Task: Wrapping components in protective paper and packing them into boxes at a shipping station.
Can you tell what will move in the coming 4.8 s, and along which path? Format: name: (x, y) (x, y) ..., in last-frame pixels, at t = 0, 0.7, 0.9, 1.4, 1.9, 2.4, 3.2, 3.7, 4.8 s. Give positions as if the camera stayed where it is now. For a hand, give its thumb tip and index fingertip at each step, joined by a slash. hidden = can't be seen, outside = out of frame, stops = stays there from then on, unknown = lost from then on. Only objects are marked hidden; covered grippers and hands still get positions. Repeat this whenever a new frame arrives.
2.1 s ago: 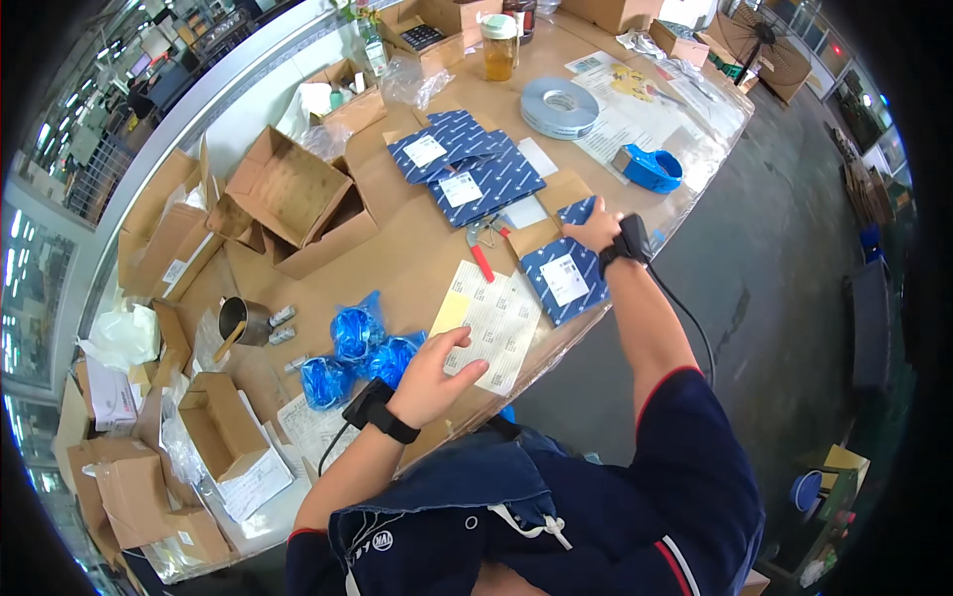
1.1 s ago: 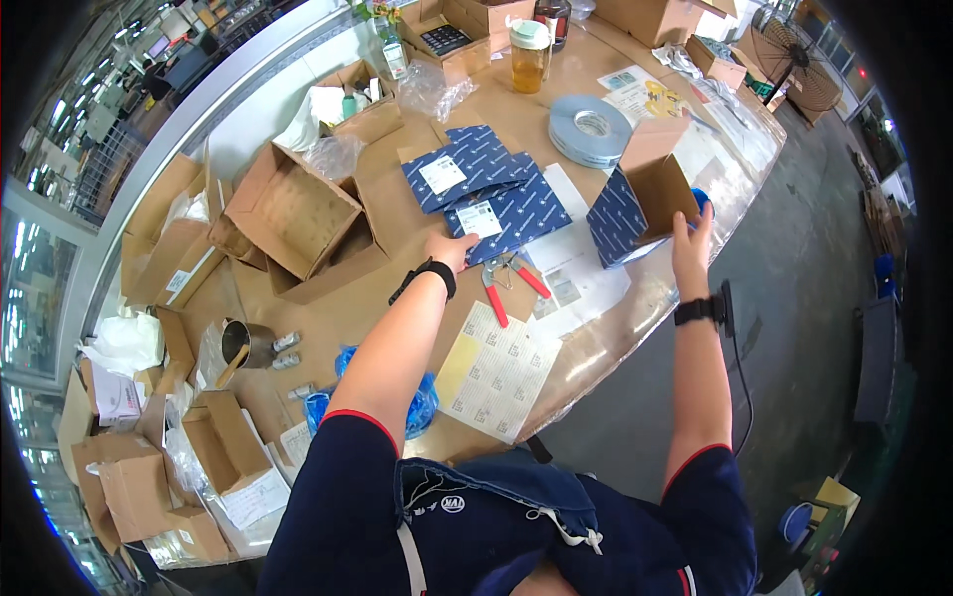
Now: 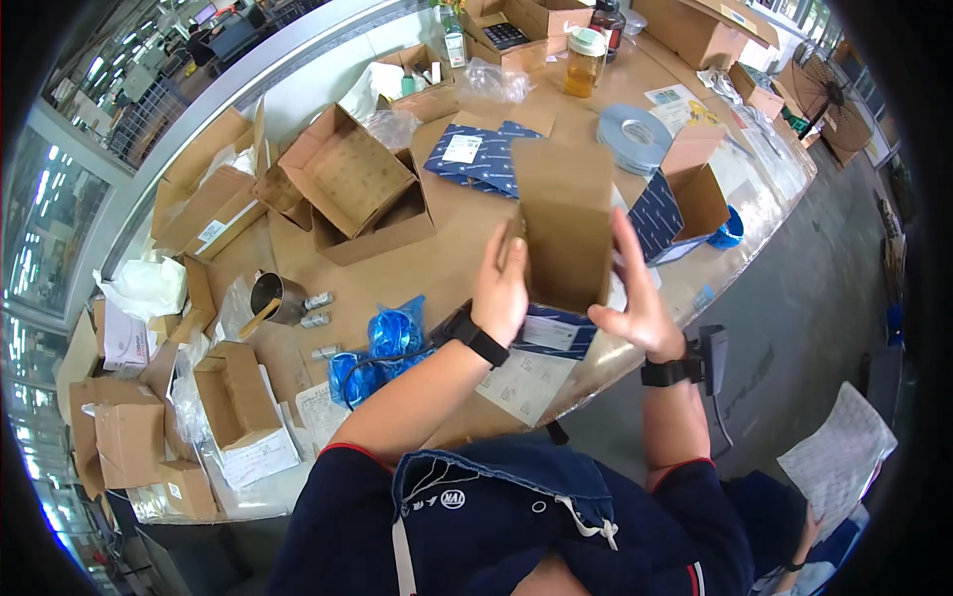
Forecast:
blue printed carton with white label: (561, 256) (640, 197) stops
blue printed carton with white label: (476, 155) (489, 162) (495, 158) (504, 190) (489, 190) (495, 165) (488, 227) (466, 175) (429, 136)
left hand: (521, 236)/(512, 219) (460, 172)/(422, 148) (468, 167)/(459, 162) (458, 235)/(460, 206) (406, 146)/(429, 142) (401, 147)/(422, 136) (434, 192)/(470, 190) (443, 167)/(415, 139) (443, 204)/(414, 175)
right hand: (592, 307)/(620, 213) (672, 242)/(691, 217) (590, 292)/(592, 271) (533, 133)/(599, 104) (555, 161)/(588, 123) (551, 257)/(535, 238) (519, 204)/(530, 117) (579, 235)/(576, 214) (736, 239)/(720, 209)

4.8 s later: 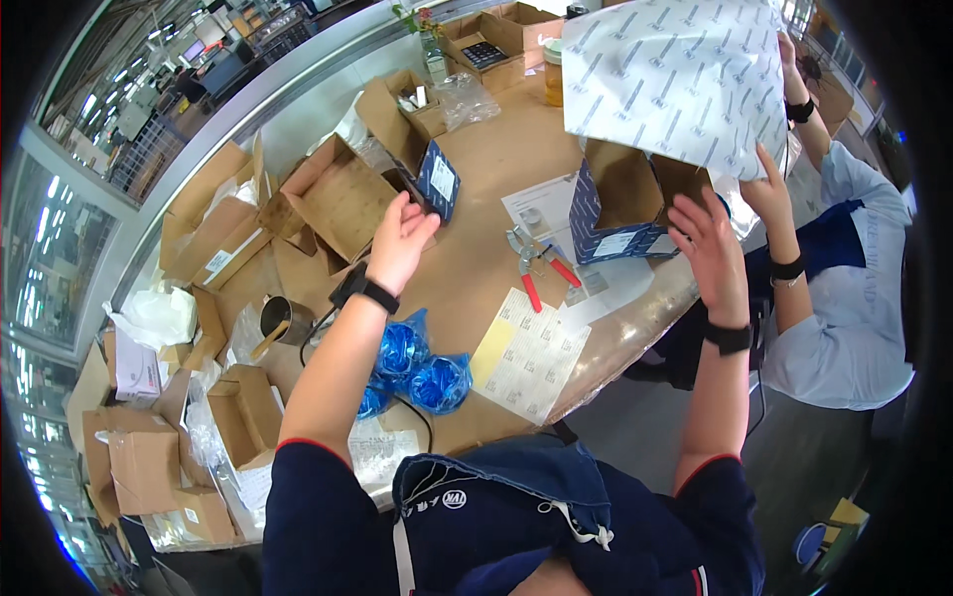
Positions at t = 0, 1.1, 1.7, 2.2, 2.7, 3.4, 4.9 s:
white printed wrapping paper: (673, 86) (439, 279) (286, 364) (247, 377) (489, 223) (523, 323) (464, 361)
left hand: (435, 219)/(407, 195) (432, 389)/(424, 348) (280, 417)/(267, 388) (320, 446)/(334, 414) (515, 380)/(522, 362) (508, 414)/(509, 391) (509, 333)/(506, 303)
right hand: (714, 218)/(698, 194) (576, 371)/(579, 328) (402, 416)/(393, 375) (375, 467)/(346, 439) (644, 384)/(622, 373) (621, 375)/(615, 356) (530, 365)/(532, 320)

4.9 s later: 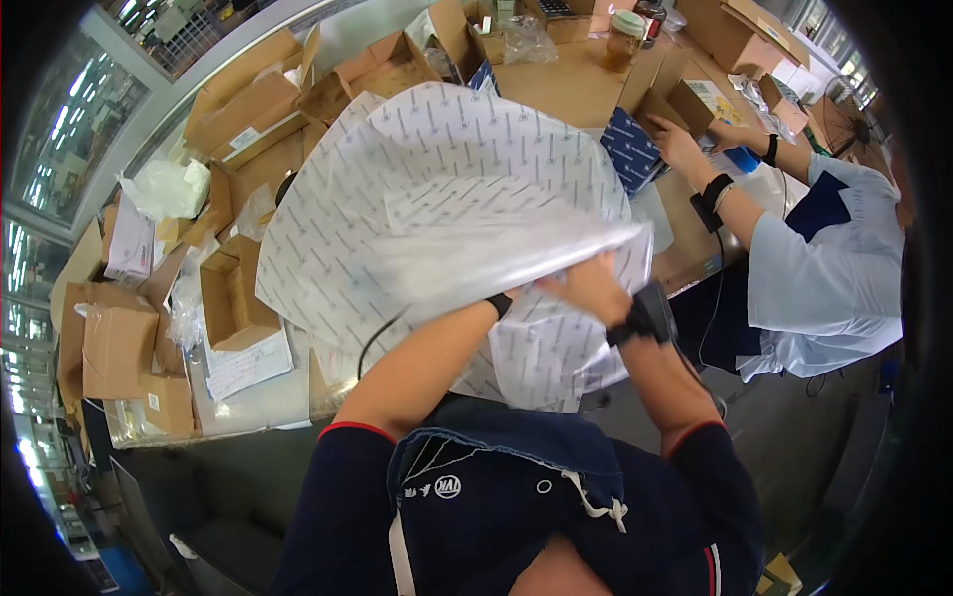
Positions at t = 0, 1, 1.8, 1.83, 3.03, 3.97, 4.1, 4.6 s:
white printed wrapping paper: (484, 253) (424, 250) (469, 184) (467, 184) (445, 250) (118, 424) hidden hidden
left hand: (524, 254)/(527, 225) (405, 297)/(370, 269) (475, 181)/(463, 160) (481, 188)/(467, 165) (259, 446)/(266, 426) (184, 491)/(186, 485) (177, 487)/(179, 483) (158, 459)/(155, 453)
right hand: (541, 286)/(551, 243) (514, 259)/(509, 219) (497, 242)/(490, 192) (499, 234)/(494, 186) (517, 235)/(527, 214) (196, 468)/(198, 465) (183, 468)/(186, 465) (164, 450)/(168, 447)

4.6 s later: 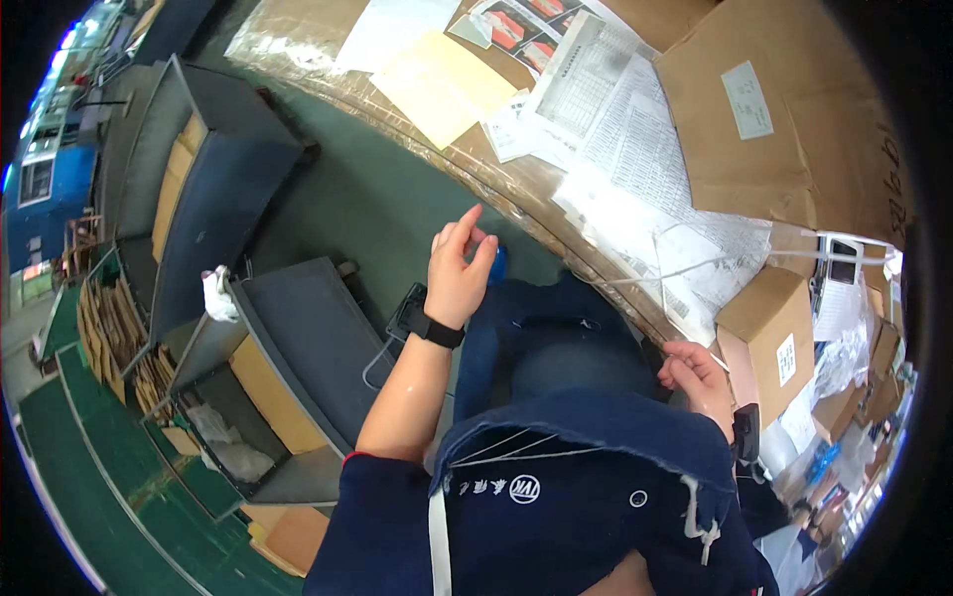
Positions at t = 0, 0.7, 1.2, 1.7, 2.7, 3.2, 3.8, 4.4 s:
clear plastic table cover: (506, 127) (498, 118) (492, 73) (504, 60) (496, 64) (496, 62) (500, 69) (504, 76)
yellow paper sheet: (442, 88) (442, 88) (442, 88) (405, 97) (402, 65) (429, 66) (436, 72) (426, 94)
left hand: (490, 244)/(481, 213) (495, 230)/(488, 177) (513, 205)/(508, 135) (371, 143)/(376, 131) (365, 89)/(365, 81) (392, 81)/(394, 74) (395, 92)/(389, 75) (393, 123)/(369, 89)
right hand: (670, 367)/(662, 352) (595, 331)/(586, 314) (638, 184)/(600, 163) (673, 170)/(625, 149) (667, 176)/(623, 153) (665, 176)/(620, 154) unknown

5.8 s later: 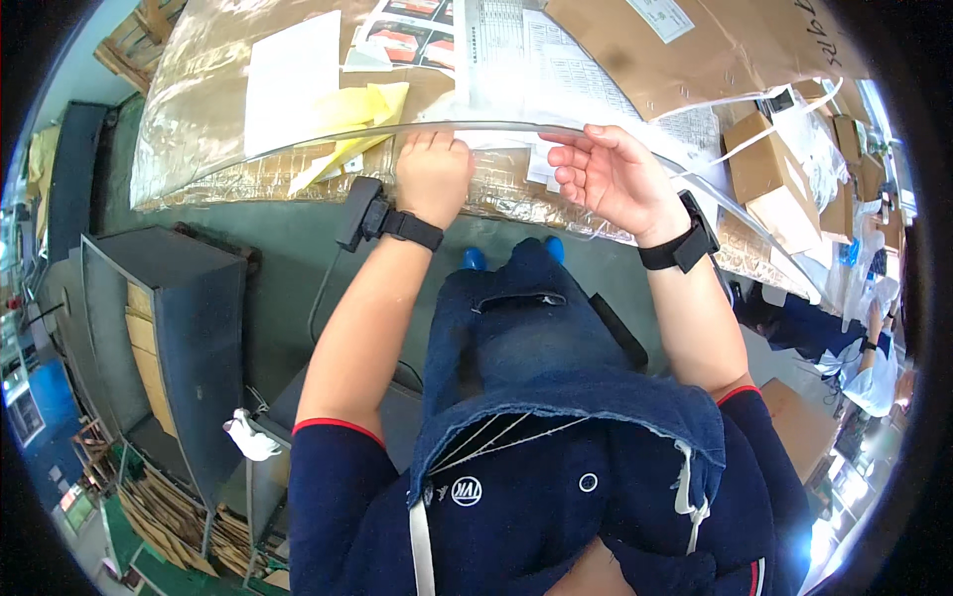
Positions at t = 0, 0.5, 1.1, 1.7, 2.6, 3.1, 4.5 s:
clear plastic table cover: (447, 89) (480, 110) (497, 104) (497, 104) hidden hidden hidden
left hand: (472, 152)/(459, 150) (444, 158)/(433, 148) (468, 228)/(469, 197) (720, 356)/(731, 341) (833, 310)/(836, 302) (843, 306)/(847, 296) (849, 298)/(852, 286)
right hand: (591, 126)/(551, 136) (554, 160)/(525, 164) (688, 347)/(675, 340) (709, 421)/(706, 413) (801, 358)/(798, 352) (833, 325)/(830, 319) (845, 286)/(851, 276)

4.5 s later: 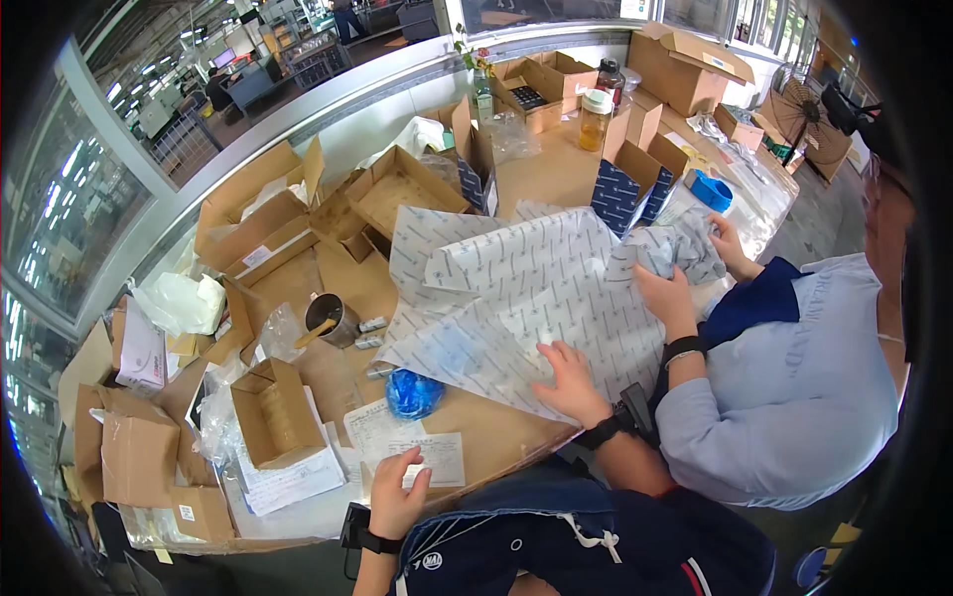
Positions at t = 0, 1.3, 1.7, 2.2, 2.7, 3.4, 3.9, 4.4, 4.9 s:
white printed wrapping paper: (543, 305) (554, 336) (542, 343) (539, 337) (535, 345) (546, 342) (561, 340) (573, 341) (565, 281)
component in blue plastic bag: (412, 392) (404, 372) (406, 401) (568, 349) (599, 346) (657, 406) (569, 385) (561, 394) hidden
left hand: (427, 473)/(418, 450) (526, 463)/(527, 434) (522, 466)/(531, 447) (492, 461)/(506, 434) (496, 429)/(504, 414) (475, 407)/(470, 406) (513, 455)/(518, 448) (546, 415)/(546, 409) (562, 369)/(562, 336)
right hand: (537, 385)/(541, 350) (397, 404)/(409, 390) (406, 404)/(418, 394) (587, 333)/(580, 336) (630, 339)/(608, 333) (686, 389)/(657, 375) (590, 384)/(578, 386) (569, 390)/(569, 407) (444, 330)/(394, 356)

